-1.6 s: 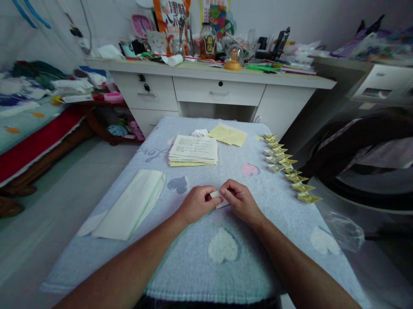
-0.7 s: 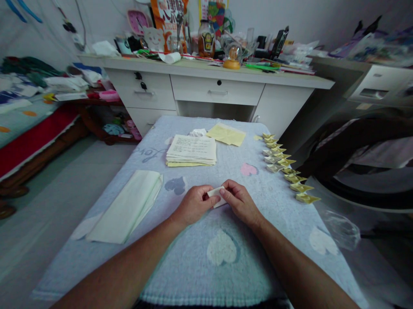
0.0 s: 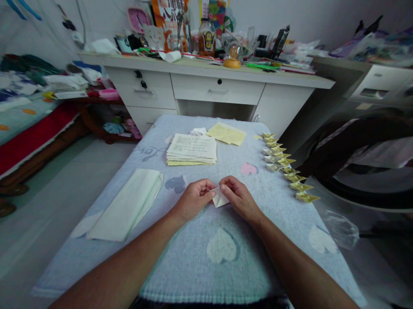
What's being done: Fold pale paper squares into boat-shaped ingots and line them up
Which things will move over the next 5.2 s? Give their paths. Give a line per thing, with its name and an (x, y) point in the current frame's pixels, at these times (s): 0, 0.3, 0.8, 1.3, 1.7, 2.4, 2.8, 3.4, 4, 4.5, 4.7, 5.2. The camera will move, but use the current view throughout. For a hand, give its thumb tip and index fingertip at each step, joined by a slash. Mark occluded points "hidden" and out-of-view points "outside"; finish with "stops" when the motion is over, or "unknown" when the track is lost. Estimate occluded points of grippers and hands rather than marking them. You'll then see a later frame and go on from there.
left hand: (217, 193)/(216, 191) (212, 188)/(212, 186) (209, 198)/(214, 192) (211, 201)/(214, 197) (215, 202)/(215, 198) (212, 196)/(212, 199) (210, 196)/(211, 198) (209, 194)/(207, 196) (208, 192)/(206, 195) (204, 188)/(206, 191) (207, 189)/(209, 191) (207, 191)/(209, 191)
right hand: (222, 187)/(221, 189) (222, 192)/(223, 190) (227, 202)/(221, 192) (224, 203)/(219, 193) (223, 201)/(218, 195) (223, 195)/(220, 195) (223, 195)/(221, 196) (220, 192)/(221, 193) (219, 190)/(221, 192) stops

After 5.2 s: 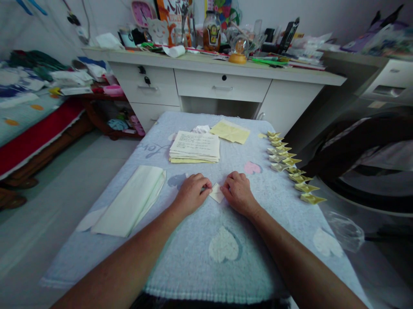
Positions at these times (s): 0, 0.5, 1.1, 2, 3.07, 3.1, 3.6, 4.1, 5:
left hand: (210, 190)/(212, 189) (215, 191)/(221, 188) (214, 191)/(220, 187) (213, 190)/(218, 181) (208, 190)/(210, 186) (208, 189)/(211, 186) (215, 190)/(214, 188) (219, 192)/(218, 187) (220, 190)/(216, 187)
right hand: (222, 187)/(224, 190) (225, 185)/(226, 190) (223, 188)/(225, 188) (215, 188)/(223, 174) (220, 189)/(224, 185) (219, 190)/(223, 186) (221, 187)/(222, 186) (223, 184)/(223, 187) (219, 189)/(220, 192)

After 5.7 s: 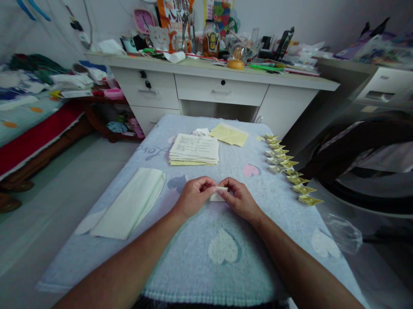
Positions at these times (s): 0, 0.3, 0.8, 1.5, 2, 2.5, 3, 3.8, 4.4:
left hand: (217, 188)/(216, 189) (215, 186)/(213, 188) (217, 187)/(215, 192) (218, 189)/(216, 183) (209, 195)/(216, 196) (215, 201)/(216, 202) (215, 199)/(215, 202) (214, 196)/(211, 199) (212, 193)/(210, 196)
right hand: (218, 191)/(220, 192) (218, 192)/(221, 195) (217, 192)/(221, 196) (220, 191)/(224, 192) (226, 195)/(219, 195) (227, 199)/(223, 198) (224, 199)/(221, 199) (222, 195)/(223, 196) (223, 192)/(225, 195)

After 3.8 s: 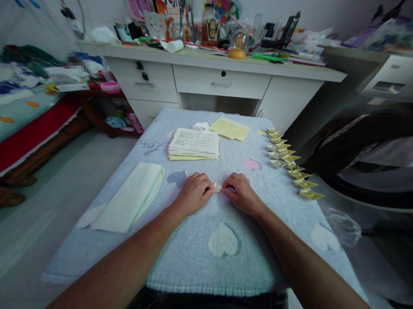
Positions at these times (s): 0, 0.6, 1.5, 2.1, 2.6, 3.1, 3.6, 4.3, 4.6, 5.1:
left hand: (214, 191)/(211, 194) (212, 187)/(210, 191) (213, 188)/(210, 188) (216, 190)/(212, 189) (218, 186)/(215, 188) (218, 186)/(216, 186) (218, 185)/(216, 188) (221, 193)/(217, 192) (222, 190)/(215, 189) (220, 184)/(216, 186)

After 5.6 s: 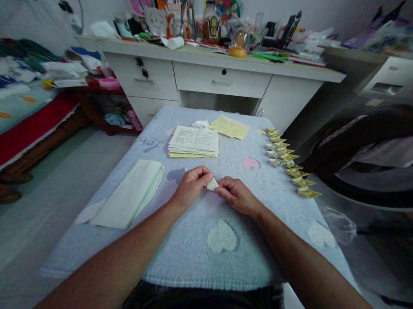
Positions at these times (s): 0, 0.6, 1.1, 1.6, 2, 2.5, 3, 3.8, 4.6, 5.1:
small folded pale paper: (212, 185) (213, 184) (217, 184) (221, 193) (220, 186) (221, 192) (220, 186) (220, 183) stops
left hand: (214, 175)/(211, 181) (214, 173)/(211, 179) (220, 183)/(215, 182) (224, 192)/(218, 186) (221, 185)/(217, 181) (223, 189)/(219, 183) (221, 183)/(217, 180) (218, 182)/(215, 177) (224, 192)/(217, 183) (224, 191)/(217, 182)
right hand: (216, 190)/(222, 197) (216, 190)/(224, 198) (221, 183)/(224, 191) (223, 181)/(226, 189) stops

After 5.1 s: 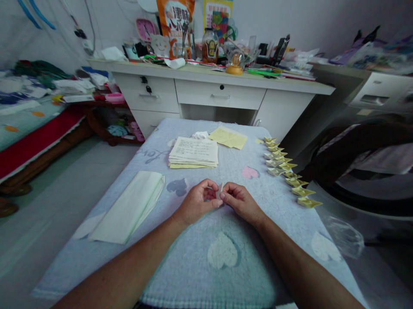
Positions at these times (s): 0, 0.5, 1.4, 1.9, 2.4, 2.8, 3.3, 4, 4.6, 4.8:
left hand: (223, 202)/(217, 192) (222, 197)/(217, 188) (219, 196)/(214, 184) (222, 196)/(219, 194) (222, 198)/(218, 200) (221, 198)/(216, 205) (222, 199)/(220, 198) (215, 196)/(218, 196) (212, 203)/(219, 198) (214, 202)/(219, 198)
right hand: (221, 195)/(225, 199) (221, 193)/(225, 189) (224, 196)/(220, 187) (221, 194)/(224, 197) (222, 193)/(225, 200) (223, 191)/(225, 196) (220, 193)/(225, 198) (221, 195)/(222, 194) (224, 205)/(217, 196) (222, 205)/(217, 196)

